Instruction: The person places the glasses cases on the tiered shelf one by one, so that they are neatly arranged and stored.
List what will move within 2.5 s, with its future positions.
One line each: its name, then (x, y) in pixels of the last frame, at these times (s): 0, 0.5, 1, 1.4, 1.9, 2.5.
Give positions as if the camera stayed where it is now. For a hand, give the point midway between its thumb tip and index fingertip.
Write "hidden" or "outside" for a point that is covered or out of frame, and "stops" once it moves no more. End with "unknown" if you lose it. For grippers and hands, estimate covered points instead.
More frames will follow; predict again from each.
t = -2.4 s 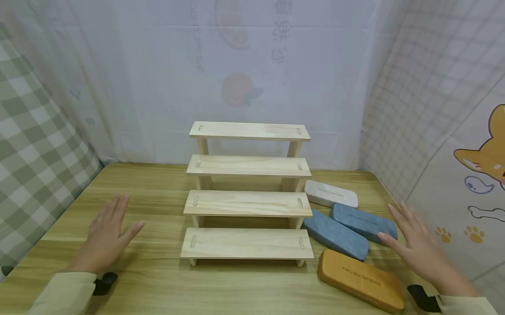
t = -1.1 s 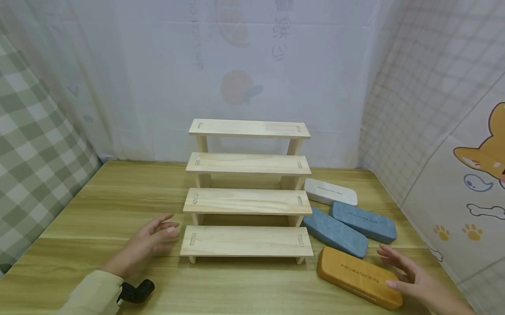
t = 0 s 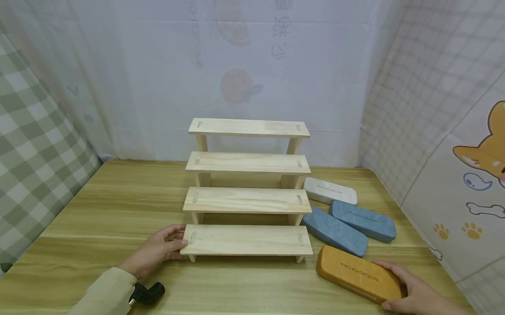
orange glasses case: (359, 277) (360, 273) (365, 256) (363, 221) (338, 179) (307, 141)
right hand: (385, 282) (387, 278) (392, 261) (389, 227) (364, 184) (331, 144)

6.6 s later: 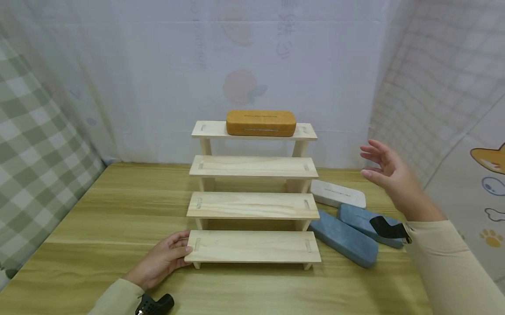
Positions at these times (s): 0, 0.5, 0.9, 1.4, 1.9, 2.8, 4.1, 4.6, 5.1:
plain blue glasses case: (343, 238) (343, 238) (343, 238) (343, 238) (343, 237) (345, 234) (365, 180) (334, 167) (299, 160)
right hand: (371, 155) (381, 199) (381, 225) (373, 242) (369, 248) (370, 245) (395, 191) (363, 174) (326, 166)

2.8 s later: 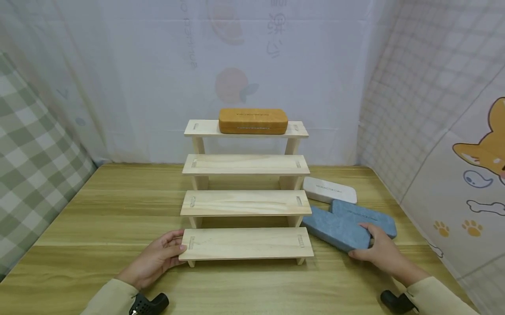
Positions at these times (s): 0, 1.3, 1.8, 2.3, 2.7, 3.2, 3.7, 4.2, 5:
plain blue glasses case: (336, 229) (355, 176) (325, 163) (291, 158) (272, 158) (262, 158) (256, 160) stops
right hand: (361, 239) (384, 186) (352, 170) (317, 163) (299, 162) (287, 156) (282, 157) (280, 156) (284, 153)

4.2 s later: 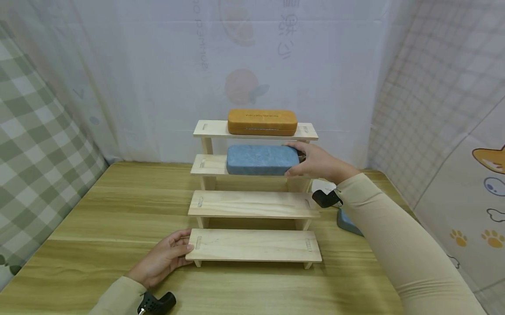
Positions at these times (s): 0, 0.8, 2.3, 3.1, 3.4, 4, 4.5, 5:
blue glasses case with lettering: (350, 223) (350, 223) (350, 223) (350, 223) (350, 223) (380, 224) (382, 224) (388, 221)
right hand: (289, 158) (293, 155) (394, 203) (401, 219) (401, 225) (399, 229) (400, 231) (399, 226)

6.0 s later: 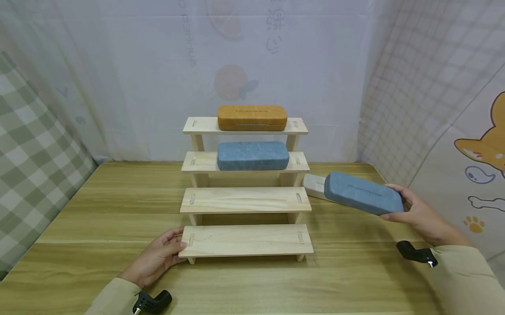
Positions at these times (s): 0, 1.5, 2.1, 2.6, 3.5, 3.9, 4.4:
blue glasses case with lettering: (364, 194) (296, 194) (271, 194) (258, 194) (255, 194) stops
right hand: (389, 201) (322, 198) (297, 196) (283, 194) (278, 194) (278, 193) (293, 191)

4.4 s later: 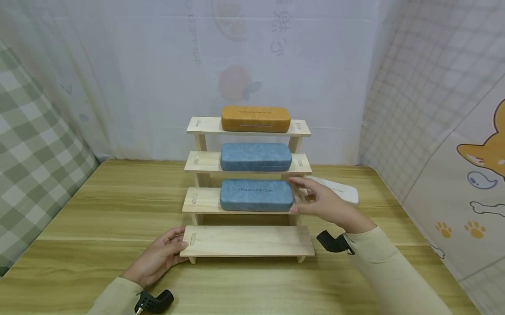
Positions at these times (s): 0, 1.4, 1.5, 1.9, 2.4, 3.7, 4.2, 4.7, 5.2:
white glasses case: (334, 190) (334, 190) (334, 190) (332, 190) (332, 190) (339, 183) (353, 185) (364, 187) (351, 195)
right hand: (295, 193) (359, 182) (357, 183) (353, 189) (353, 193) (356, 192) (371, 193) (387, 195) (379, 203)

